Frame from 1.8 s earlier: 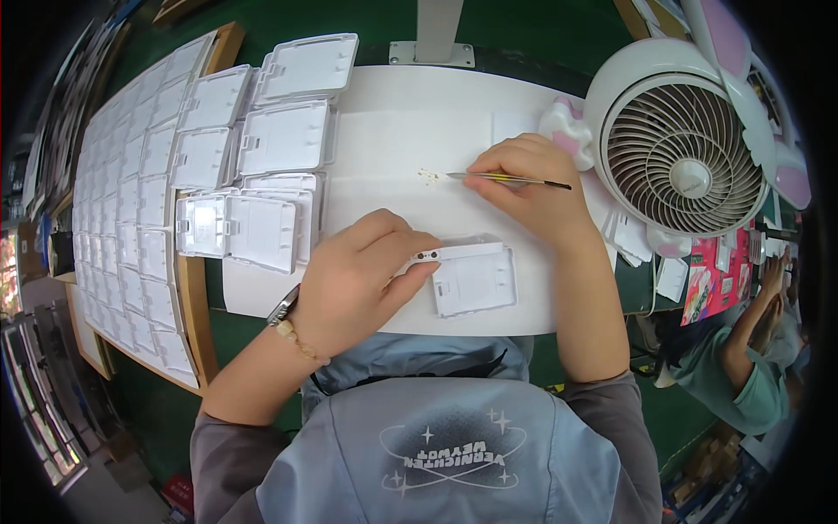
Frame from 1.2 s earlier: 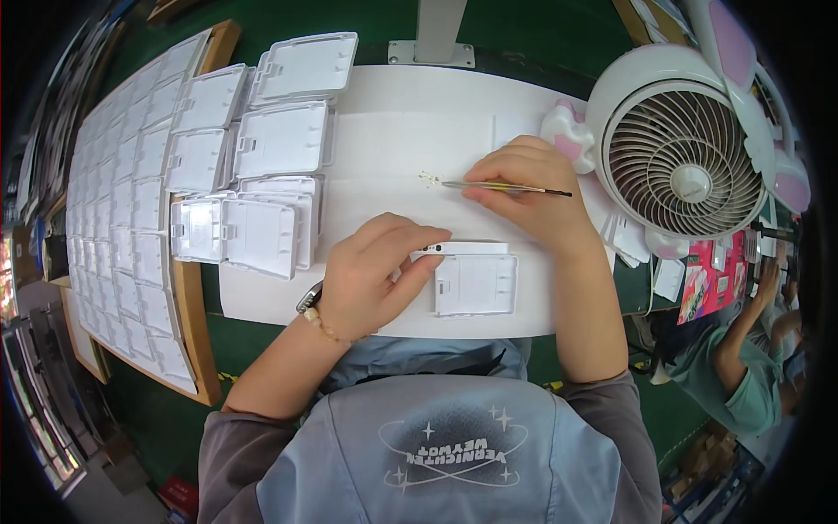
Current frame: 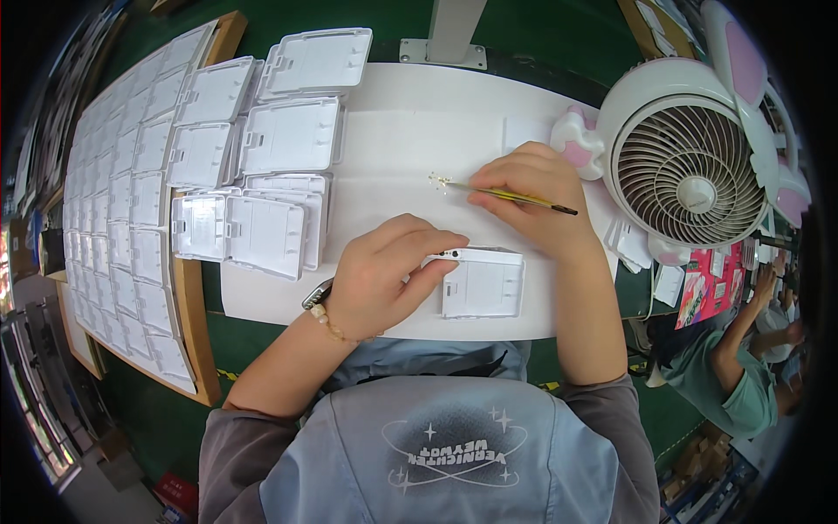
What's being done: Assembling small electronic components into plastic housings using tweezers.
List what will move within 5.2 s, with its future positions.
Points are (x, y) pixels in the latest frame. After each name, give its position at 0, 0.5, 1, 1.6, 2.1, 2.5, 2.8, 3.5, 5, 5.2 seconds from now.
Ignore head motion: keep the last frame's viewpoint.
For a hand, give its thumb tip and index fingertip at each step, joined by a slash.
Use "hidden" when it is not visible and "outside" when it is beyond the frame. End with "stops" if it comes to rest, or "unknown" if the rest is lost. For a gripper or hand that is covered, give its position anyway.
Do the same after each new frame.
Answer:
yellow tweezers: (512, 196) (516, 195) (512, 194) (530, 197) (508, 209) (505, 209) (502, 211) (537, 191) (521, 206) (521, 209)
white plastic housing: (475, 255) (473, 256) (472, 257) (475, 255) (476, 261) (477, 260) (477, 260) (463, 234) (454, 226) (454, 224)
right hand: (477, 203)/(482, 187) (483, 200)/(488, 183) (477, 198)/(484, 183) (490, 195)/(500, 180) (474, 221)/(479, 201) (470, 222)/(475, 201) (468, 223)/(471, 202) (500, 194)/(502, 198) (480, 215)/(482, 208) (484, 221)/(487, 214)

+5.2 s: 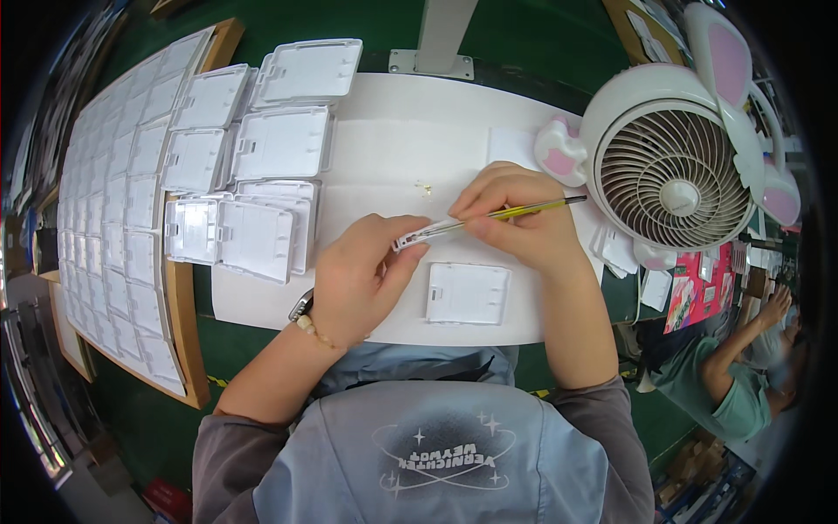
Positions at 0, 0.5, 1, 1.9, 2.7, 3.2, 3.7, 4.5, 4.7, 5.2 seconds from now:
yellow tweezers: (504, 215) (506, 208) (501, 210) (521, 189) (536, 178) (524, 185) (503, 189) (494, 202) (494, 201) (503, 199)
white plastic housing: (439, 231) (445, 228) (430, 242) (438, 236) (446, 229) (461, 302) stops
white plastic housing: (309, 71) (309, 71) (309, 71) (309, 71) (309, 71) (309, 71) (311, 70) (441, 267) (442, 268) (452, 263)
left hand: (417, 249)/(420, 223) (408, 229)/(417, 226) (408, 243)/(412, 242) (408, 243)/(410, 242) (402, 242)/(407, 235) (431, 341)/(446, 322) (276, 105)/(284, 94) (401, 280)/(421, 264) (406, 285)/(426, 270) (423, 273)/(440, 252)
right hand: (467, 227)/(470, 220) (469, 227)/(469, 222) (460, 238)/(458, 227) (477, 209)/(473, 192) (496, 180)/(493, 173) (482, 188)/(483, 178) (467, 193)/(471, 184) (458, 211)/(466, 198) (459, 211)/(467, 197) (467, 203)/(475, 190)

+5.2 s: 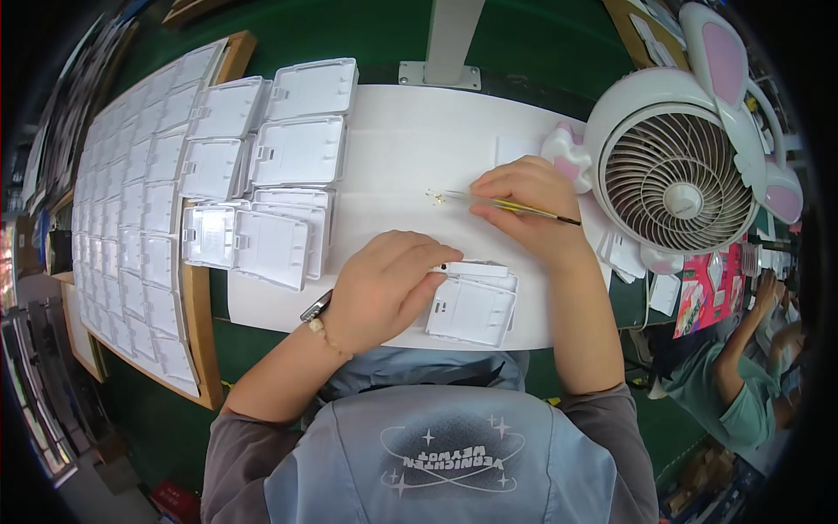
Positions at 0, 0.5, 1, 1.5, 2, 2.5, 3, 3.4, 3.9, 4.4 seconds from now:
yellow tweezers: (512, 207) (508, 209) (505, 210) (502, 213) (501, 212) (499, 211) (498, 209) (526, 193) (515, 199) (511, 199)
white plastic housing: (463, 270) (465, 262) (466, 263) (465, 262) (465, 263) (465, 263) (465, 263) (450, 248) stops
left hand: (435, 280)/(452, 259) (435, 267)/(453, 250) (436, 269)/(454, 251) (435, 268)/(452, 251) (435, 269)/(453, 251) (436, 268)/(453, 251) (433, 268)/(454, 251) (428, 261)/(431, 222) (427, 253)/(425, 206) (427, 252)/(428, 207)

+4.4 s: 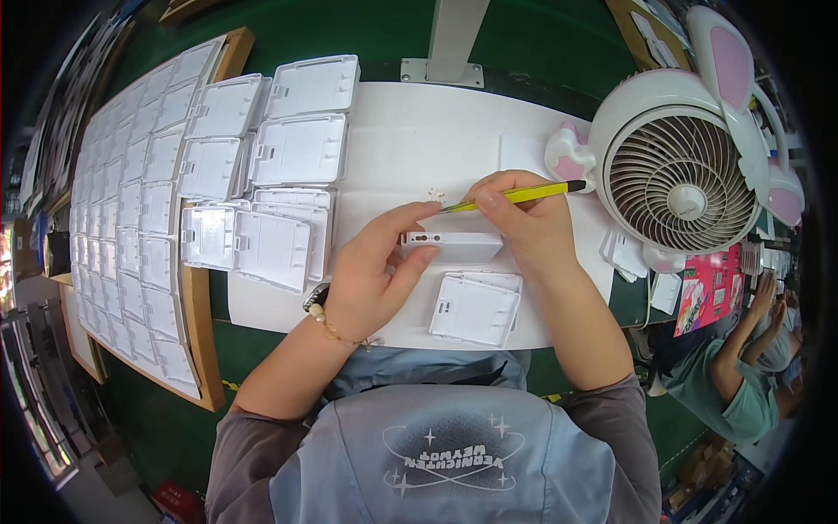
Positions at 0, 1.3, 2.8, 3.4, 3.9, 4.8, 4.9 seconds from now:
yellow tweezers: (513, 198) (499, 223) (530, 205) (506, 212) (502, 211) (495, 212) (495, 212)
left hand: (429, 251)/(429, 206) (379, 246)/(411, 200) (403, 254)/(409, 251) (411, 271)/(415, 254) (411, 263)/(422, 246) stops
right hand: (474, 200)/(472, 197) (459, 244)/(461, 233) (485, 225)/(492, 206) (473, 219)/(481, 205) (469, 219)/(476, 202) (463, 219)/(469, 202) (464, 220)/(469, 203)

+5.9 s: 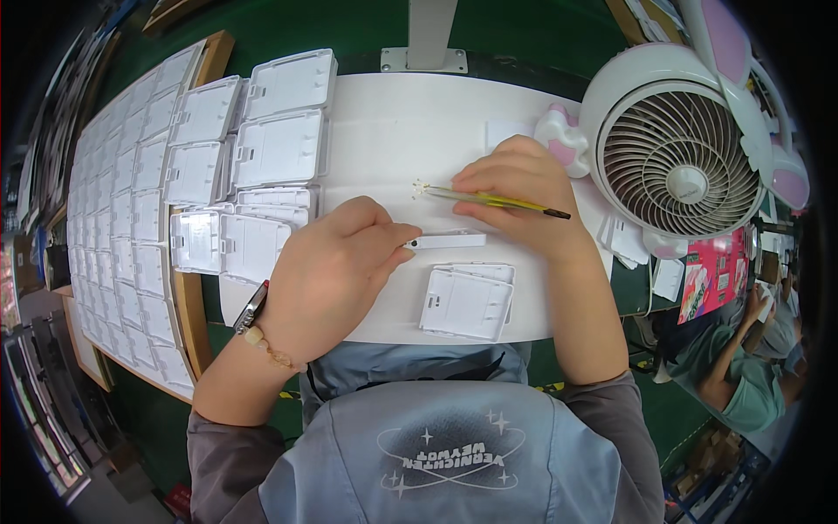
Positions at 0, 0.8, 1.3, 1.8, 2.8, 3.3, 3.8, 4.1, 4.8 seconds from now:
yellow tweezers: (498, 200) (493, 199) (496, 206) (486, 208) (485, 207) (493, 188) (499, 176) (500, 176) (489, 201)
right hand: (460, 211)/(465, 190) (456, 207)/(461, 189) (462, 217)/(468, 198) (454, 219)/(458, 197) (452, 221)/(453, 199) (454, 206)/(460, 196) (463, 183)/(461, 183) (463, 183)/(460, 180) (450, 217)/(446, 212)

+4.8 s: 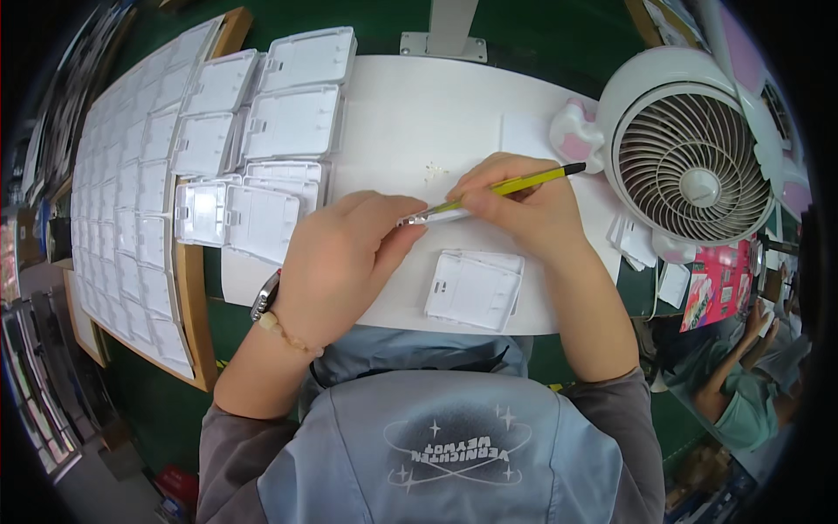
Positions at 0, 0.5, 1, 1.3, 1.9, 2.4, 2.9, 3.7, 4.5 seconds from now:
yellow tweezers: (504, 189) (501, 191) (505, 193) (506, 194) (533, 174) (550, 140) (535, 163) (524, 172) (509, 180)
white plastic housing: (443, 216) (444, 215) (437, 218) (436, 220) (443, 214) (481, 273) (479, 288) stops
white plastic housing: (262, 221) (262, 221) (262, 221) (262, 221) (262, 221) (262, 221) (262, 221) (371, 239) (440, 222)
left hand: (414, 230)/(416, 211) (416, 229)/(415, 213) (411, 216)/(415, 212) (408, 219)/(409, 219) (409, 222)/(409, 222) (426, 310)/(457, 298) (380, 288)/(393, 261) (329, 269)/(329, 248) (415, 242)/(445, 211)
right hand: (463, 202)/(460, 197) (467, 204)/(465, 196) (469, 213)/(467, 202) (466, 216)/(466, 203) (491, 186)/(486, 170) (519, 137)/(514, 119) (491, 168)/(491, 151) (487, 174)/(489, 159) (475, 189)/(478, 170)

